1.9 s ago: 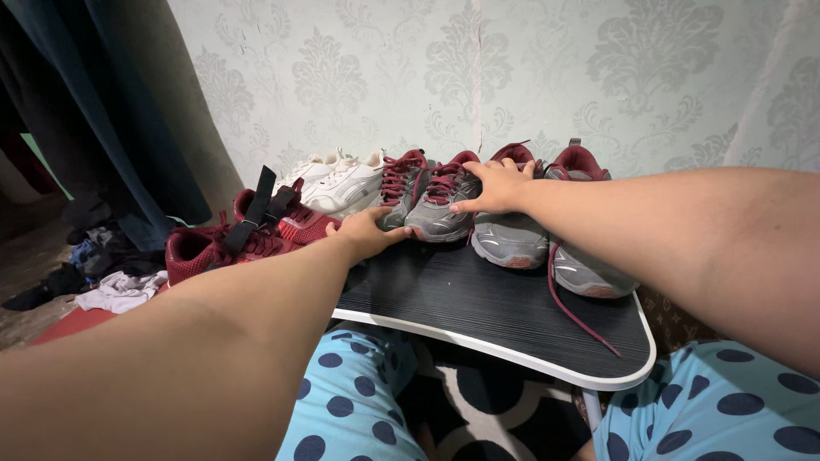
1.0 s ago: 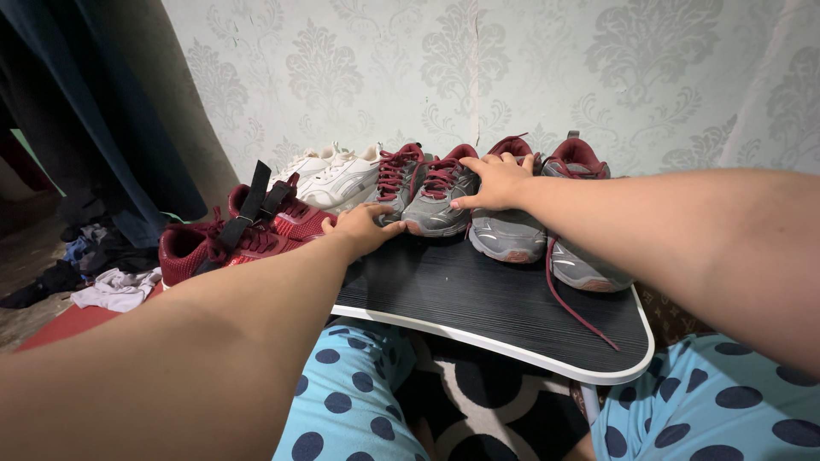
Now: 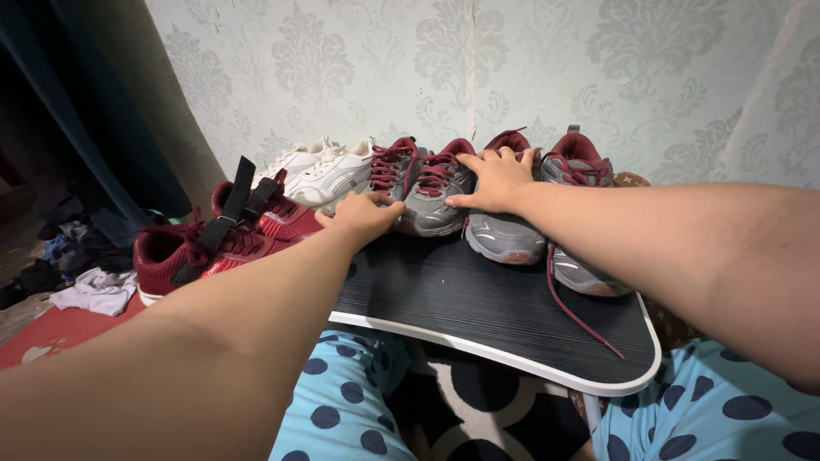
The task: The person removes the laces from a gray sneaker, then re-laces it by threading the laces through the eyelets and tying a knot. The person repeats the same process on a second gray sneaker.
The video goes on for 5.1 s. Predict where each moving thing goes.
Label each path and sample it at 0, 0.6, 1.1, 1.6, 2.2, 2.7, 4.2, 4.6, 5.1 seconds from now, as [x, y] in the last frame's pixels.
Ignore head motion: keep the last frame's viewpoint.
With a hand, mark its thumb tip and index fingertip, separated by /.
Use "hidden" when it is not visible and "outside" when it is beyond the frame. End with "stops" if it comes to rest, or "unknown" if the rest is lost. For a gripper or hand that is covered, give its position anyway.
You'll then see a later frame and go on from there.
gray sneaker with maroon laces: [587, 243] [587, 243] [587, 243] [589, 212] [594, 221] [498, 163] [427, 215] stops
left hand: [401, 210]/[391, 206] [471, 190]/[453, 159] [500, 184]/[479, 159] [531, 200]/[479, 155] [520, 272]/[503, 179] [431, 162]/[438, 152] [398, 166]/[402, 135] [400, 171]/[399, 146] [397, 171]/[391, 154]
right hand: [449, 206]/[460, 158] [480, 188]/[472, 150] [521, 170]/[534, 142] [542, 181]/[561, 158] [556, 185]/[575, 168] [497, 92]/[527, 109] [417, 172]/[420, 162] [423, 178]/[421, 172] [438, 206]/[448, 201]

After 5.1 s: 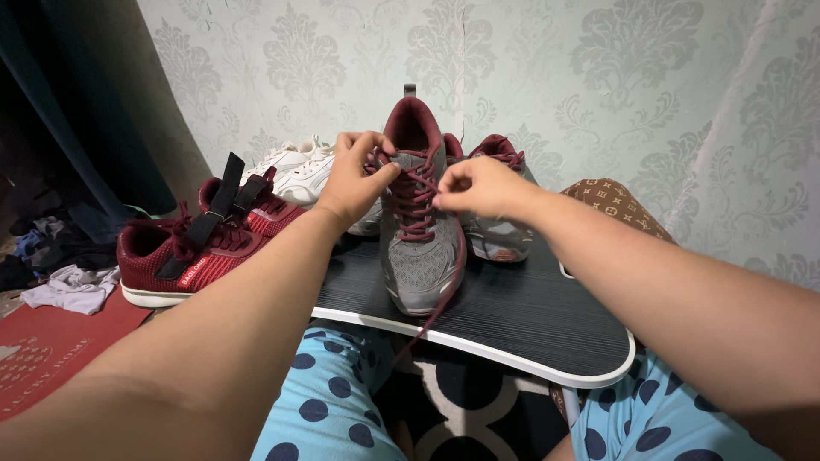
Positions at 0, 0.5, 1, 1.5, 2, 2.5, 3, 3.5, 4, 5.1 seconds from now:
left hand: [395, 171]/[389, 154] [404, 168]/[401, 159] [407, 164]/[400, 154] [402, 166]/[403, 151] [404, 165]/[400, 158] [395, 145]/[386, 153] [387, 79]/[388, 85] [376, 146]/[372, 124] [387, 165]/[387, 159] [398, 175]/[393, 180]
right hand: [434, 205]/[443, 201] [434, 115]/[435, 115] [422, 164]/[419, 153] [441, 157]/[443, 151] [456, 143]/[443, 135] [524, 84]/[531, 91] [527, 106]/[528, 108] [431, 147]/[421, 142] [403, 182]/[414, 174] [426, 203]/[421, 198]

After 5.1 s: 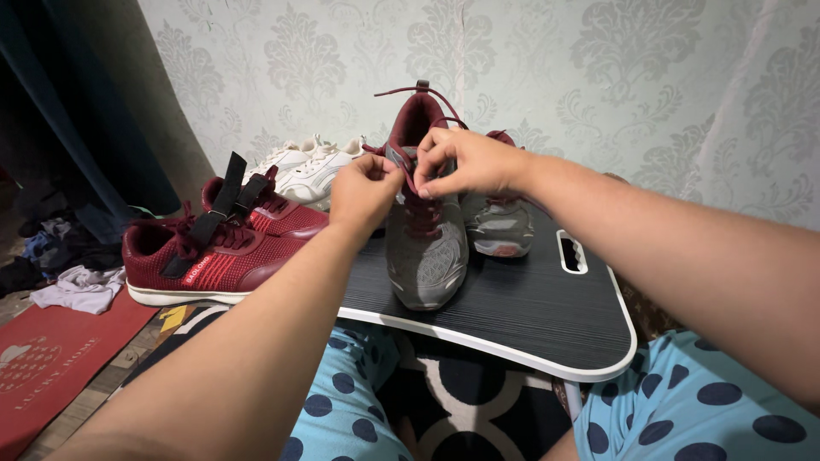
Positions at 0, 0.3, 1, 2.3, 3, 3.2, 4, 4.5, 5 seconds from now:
left hand: [400, 171]/[395, 176] [405, 164]/[401, 176] [380, 193]/[383, 202] [371, 194]/[369, 208] [412, 163]/[403, 177] [404, 168]/[399, 184] [331, 221]/[334, 236] [403, 174]/[396, 179] [342, 188]/[330, 166]
right hand: [429, 199]/[424, 193] [416, 148]/[412, 148] [410, 157]/[418, 157] [411, 158]/[419, 159] [417, 156]/[423, 157] [413, 157]/[421, 155] [410, 158]/[418, 154] [413, 160]/[420, 156] [454, 118]/[452, 113]

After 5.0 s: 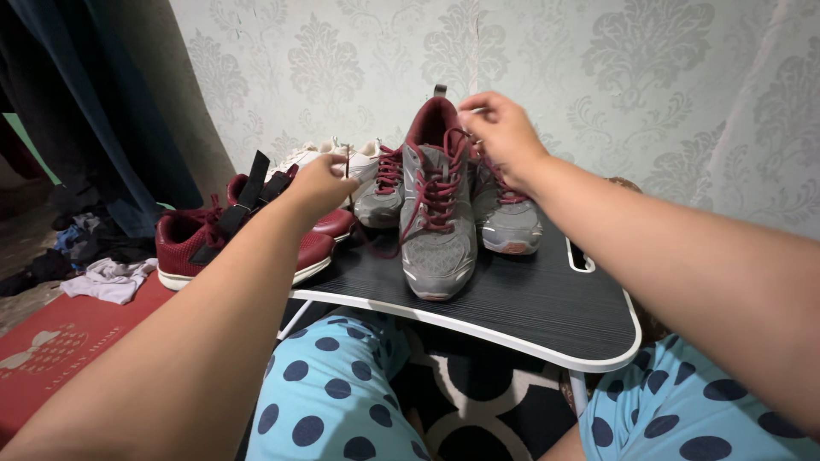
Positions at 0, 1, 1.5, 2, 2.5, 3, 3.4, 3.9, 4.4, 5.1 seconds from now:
gray sneaker with maroon laces: [437, 205] [431, 208] [429, 208] [430, 209] [428, 209] [430, 210] [432, 210] [431, 193] [430, 111] [437, 158]
left hand: [355, 184]/[344, 162] [421, 173]/[426, 159] [443, 155]/[427, 159] [441, 161]/[435, 157] [422, 166]/[428, 161] [420, 168]/[435, 166] [430, 156]/[434, 155] [449, 124]/[429, 134] [404, 61]/[403, 68] [421, 118]/[433, 132]
right hand: [464, 117]/[462, 112] [465, 172]/[466, 174] [449, 160]/[449, 171] [458, 196]/[462, 207] [440, 167]/[450, 175] [465, 195]/[478, 203] [468, 192]/[478, 193] [448, 141]/[449, 148] [424, 63]/[429, 58] [425, 121]/[427, 116]

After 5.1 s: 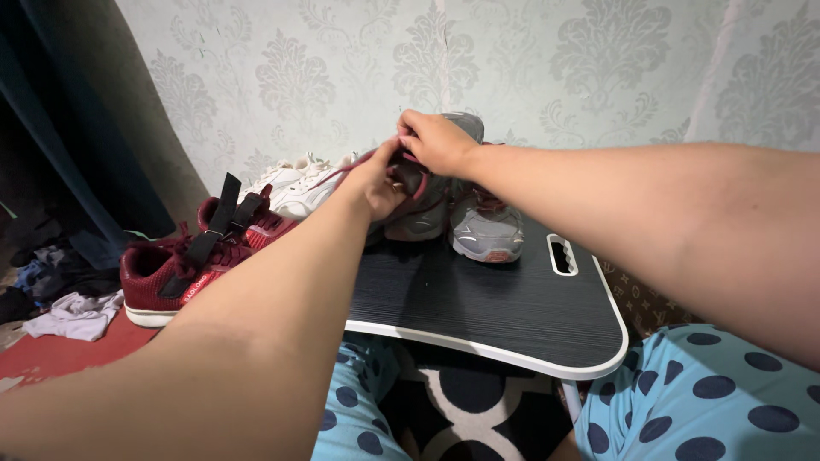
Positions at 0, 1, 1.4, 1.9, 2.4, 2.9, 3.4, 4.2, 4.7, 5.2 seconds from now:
gray sneaker with maroon laces: [416, 173] [340, 174] [357, 175] [356, 178] [363, 175] [371, 133] [379, 178] [380, 185] [390, 186] [396, 184]
left hand: [398, 134]/[410, 146] [338, 153]/[343, 158] [336, 149]/[354, 159] [331, 145]/[356, 160] [334, 146]/[355, 159] [327, 130]/[346, 137] [364, 191]/[363, 173] [369, 189]/[375, 185] [366, 157]/[364, 171] [358, 164]/[365, 176]
right hand: [401, 137]/[403, 132] [391, 114]/[392, 115] [378, 125]/[365, 109] [366, 127]/[369, 130] [395, 121]/[396, 124] [439, 82]/[440, 85] [413, 170]/[408, 171] [389, 157]/[395, 154] [379, 158]/[391, 159] [378, 153]/[391, 160]

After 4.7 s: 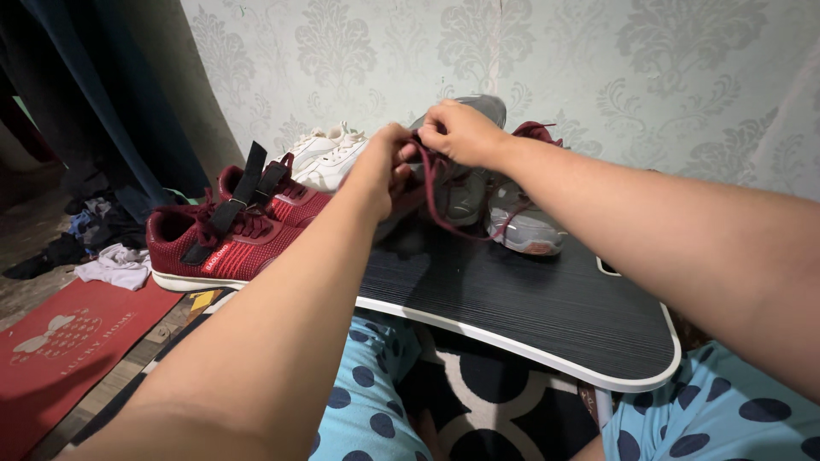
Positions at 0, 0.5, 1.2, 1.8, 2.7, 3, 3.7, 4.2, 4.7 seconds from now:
left hand: [406, 130]/[403, 146] [397, 138]/[403, 151] [398, 141]/[411, 150] [401, 143]/[407, 153] [406, 145]/[410, 156] [409, 145]/[412, 158] [416, 141]/[419, 155] [414, 144]/[419, 154] [413, 139]/[408, 158]
right hand: [421, 133]/[433, 135] [420, 128]/[433, 136] [426, 136]/[416, 126] [435, 118]/[433, 119] [429, 129]/[416, 124] [430, 137]/[428, 133] [483, 90]/[483, 82] [438, 136]/[431, 132] [481, 89]/[475, 96]

